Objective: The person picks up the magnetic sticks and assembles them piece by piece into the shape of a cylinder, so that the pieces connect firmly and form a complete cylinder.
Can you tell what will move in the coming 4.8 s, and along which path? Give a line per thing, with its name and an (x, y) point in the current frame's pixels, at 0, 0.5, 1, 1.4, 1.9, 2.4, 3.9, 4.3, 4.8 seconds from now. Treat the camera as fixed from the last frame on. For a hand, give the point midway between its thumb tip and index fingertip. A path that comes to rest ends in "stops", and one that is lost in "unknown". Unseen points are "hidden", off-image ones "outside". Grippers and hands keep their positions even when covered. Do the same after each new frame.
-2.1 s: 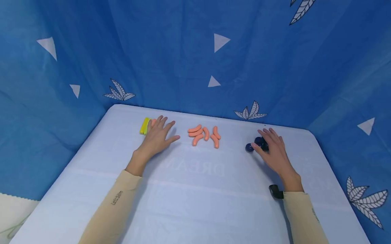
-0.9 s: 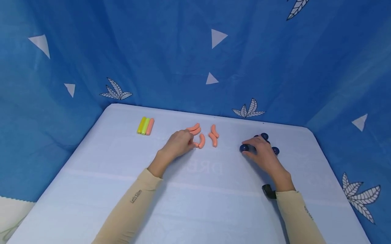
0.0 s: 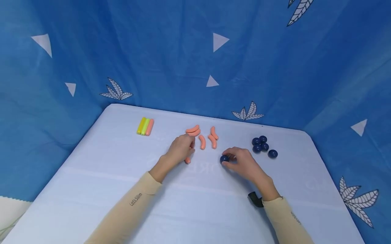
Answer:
curved pink magnetic stick: (188, 160) (183, 159) (183, 164) (177, 164) (176, 163) (178, 165) (171, 168) (174, 170) (175, 170)
curved pink magnetic stick: (202, 142) (202, 142) (202, 142) (201, 140) (201, 146) (200, 152) (190, 151) stops
dark blue magnetic ball: (225, 160) (204, 159) (197, 157) (190, 155) (186, 150) (187, 151) (180, 148) (180, 153) (179, 158)
dark blue magnetic ball: (272, 154) (272, 154) (272, 154) (272, 154) (272, 154) (272, 154) (272, 154) (270, 155) (236, 161)
left hand: (192, 150) (187, 158) (190, 161) (184, 159) (182, 155) (186, 155) (185, 154) stops
right hand: (222, 161) (201, 160) (195, 158) (202, 144) (203, 150) (202, 155) (276, 151) (272, 157) (236, 162)

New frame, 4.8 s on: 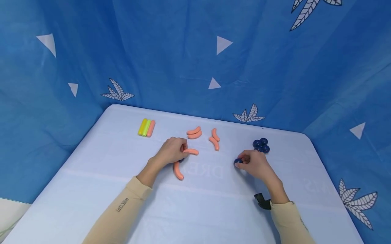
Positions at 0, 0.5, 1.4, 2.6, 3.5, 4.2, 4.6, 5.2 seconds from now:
curved pink magnetic stick: (177, 171) (181, 173) (179, 176) (185, 176) (183, 179) (185, 178) (185, 179) (189, 184)
curved pink magnetic stick: (191, 151) (193, 152) (191, 152) (185, 149) hidden (170, 163) (170, 164) (174, 167)
curved pink magnetic stick: (215, 143) (215, 143) (213, 142) (205, 150) (194, 148) (191, 146) (191, 146) (197, 150)
dark blue magnetic ball: (181, 160) (183, 161) (180, 163) (178, 163) (172, 169) (173, 169) (174, 170) (178, 173)
dark blue magnetic ball: (238, 163) (206, 155) (201, 155) (194, 149) (183, 147) (181, 147) (181, 147) (187, 151)
dark blue magnetic ball: (258, 149) (258, 149) (258, 149) (258, 149) (258, 149) (238, 152) (226, 153) (209, 155)
right hand: (238, 164) (205, 156) (215, 148) (208, 154) (232, 144) (254, 150) (224, 153) (205, 156)

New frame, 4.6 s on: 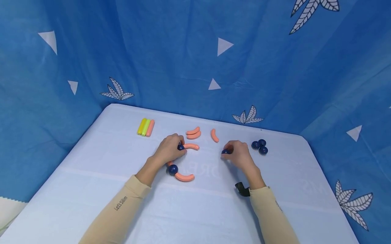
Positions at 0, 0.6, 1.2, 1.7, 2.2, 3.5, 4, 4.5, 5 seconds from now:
curved pink magnetic stick: (185, 178) (188, 183) (185, 180) (188, 178) (191, 175) (197, 168) (199, 170) (201, 166) (200, 170)
curved pink magnetic stick: (169, 163) (174, 166) (173, 165) (172, 164) (173, 164) (177, 164) stops
dark blue magnetic ball: (173, 169) (177, 173) (176, 172) (176, 171) (178, 171) (185, 171) (188, 172) stops
dark blue magnetic ball: (225, 153) (208, 155) (204, 152) (202, 152) (202, 154) stops
right hand: (223, 154) (204, 157) (190, 174) (191, 177) (195, 176) (199, 168) (199, 165) (196, 161) (196, 157)

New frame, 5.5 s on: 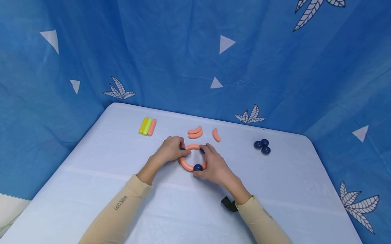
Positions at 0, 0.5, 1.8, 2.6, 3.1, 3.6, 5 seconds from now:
curved pink magnetic stick: (205, 163) (208, 146) (202, 149) (200, 155) (208, 173) (211, 169) (214, 163)
curved pink magnetic stick: (185, 165) (199, 164) (197, 169) (193, 175) (192, 184) (194, 177) (194, 163)
curved pink magnetic stick: (192, 146) (191, 145) (185, 152) (181, 160) (187, 158) (194, 156) (203, 147)
dark blue magnetic ball: (198, 168) (211, 159) (209, 160) (204, 168) (205, 183) (207, 178) (205, 169)
dark blue magnetic ball: (183, 150) (189, 156) (187, 164) (181, 168) (182, 172) (186, 165) (192, 151)
dark blue magnetic ball: (202, 150) (201, 141) (194, 145) (194, 150) (202, 160) (206, 156) (213, 150)
straight pink magnetic stick: (152, 127) (152, 127) (166, 137) (193, 142) (203, 152) (208, 148) (216, 142)
straight lime green magnetic stick: (147, 127) (147, 127) (147, 127) (147, 127) (147, 127) (149, 120) (193, 140)
left hand: (186, 153) (186, 156) (163, 139) (193, 150) (199, 158) (154, 129) (194, 142)
right hand: (196, 161) (205, 162) (204, 166) (202, 161) (199, 160) (203, 158) (211, 150)

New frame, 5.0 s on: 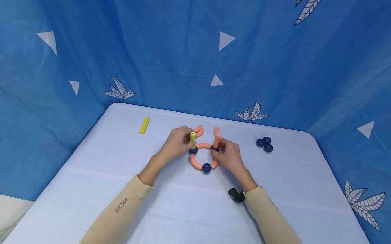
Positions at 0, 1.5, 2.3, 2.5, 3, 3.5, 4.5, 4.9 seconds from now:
curved pink magnetic stick: (216, 161) (193, 180) (194, 173) (195, 168) (196, 164) (196, 164) (198, 168) (200, 175)
curved pink magnetic stick: (195, 162) hidden (195, 152) (199, 148) (203, 145) (203, 145) (202, 147) (197, 152)
curved pink magnetic stick: (204, 146) hidden (214, 164) (215, 164) (216, 163) (216, 163) (217, 160) (212, 156)
dark blue magnetic ball: (206, 168) (184, 169) (187, 160) (190, 155) (192, 151) (193, 152) (192, 155) (189, 165)
dark blue magnetic ball: (193, 150) (202, 156) (207, 152) (211, 149) (213, 148) (213, 147) (212, 149) (205, 151)
dark blue magnetic ball: (214, 149) (207, 178) (207, 175) (208, 171) (208, 169) (208, 168) (210, 170) (213, 172)
straight pink magnetic stick: (217, 140) (209, 169) (210, 164) (211, 161) (212, 158) (211, 158) (213, 159) (215, 162)
straight lime green magnetic stick: (193, 139) (205, 146) (211, 143) (215, 141) (218, 139) (218, 139) (215, 139) (208, 140)
straight yellow magnetic stick: (145, 125) (145, 125) (152, 125) (154, 130) (184, 132) (193, 142) (192, 146) (191, 157)
left hand: (194, 141) (199, 153) (147, 129) (147, 133) (182, 139) (193, 150) (193, 157) (187, 163)
right hand: (212, 149) (202, 156) (206, 154) (210, 151) (213, 149) (212, 149) (253, 135) (256, 141)

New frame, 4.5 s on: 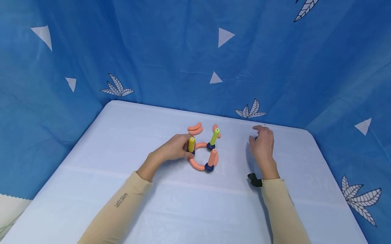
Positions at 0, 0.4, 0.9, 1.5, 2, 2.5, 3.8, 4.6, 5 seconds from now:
curved pink magnetic stick: (197, 165) (200, 172) stops
curved pink magnetic stick: (201, 145) (198, 149) (193, 152) stops
curved pink magnetic stick: (216, 158) (212, 154) (208, 153) stops
dark blue magnetic ball: (191, 152) (189, 163) (187, 166) stops
dark blue magnetic ball: (211, 146) (204, 148) (202, 149) (202, 149) (202, 151) (202, 151) (203, 150) (196, 145) (197, 145)
dark blue magnetic ball: (254, 140) (252, 140) (205, 142) (205, 142) (211, 147) (218, 126) (201, 127) stops
dark blue magnetic ball: (267, 145) (267, 145) (267, 145) (267, 145) (267, 145) (267, 145) hidden (248, 130) (213, 140)
dark blue magnetic ball: (270, 138) (272, 138) (284, 152) stops
straight lime green magnetic stick: (214, 137) (208, 138) (205, 140) (205, 140) (205, 140) (205, 140) (205, 142) (198, 136) (198, 136)
straight yellow magnetic stick: (191, 144) (190, 155) (188, 159) stops
left hand: (192, 155) (186, 161) (197, 145) (198, 143) (201, 150) (202, 151) (204, 151) (199, 144) (198, 144)
right hand: (252, 133) (255, 139) (222, 141) (211, 143) (209, 147) (216, 127) (252, 132) (246, 129) (210, 141)

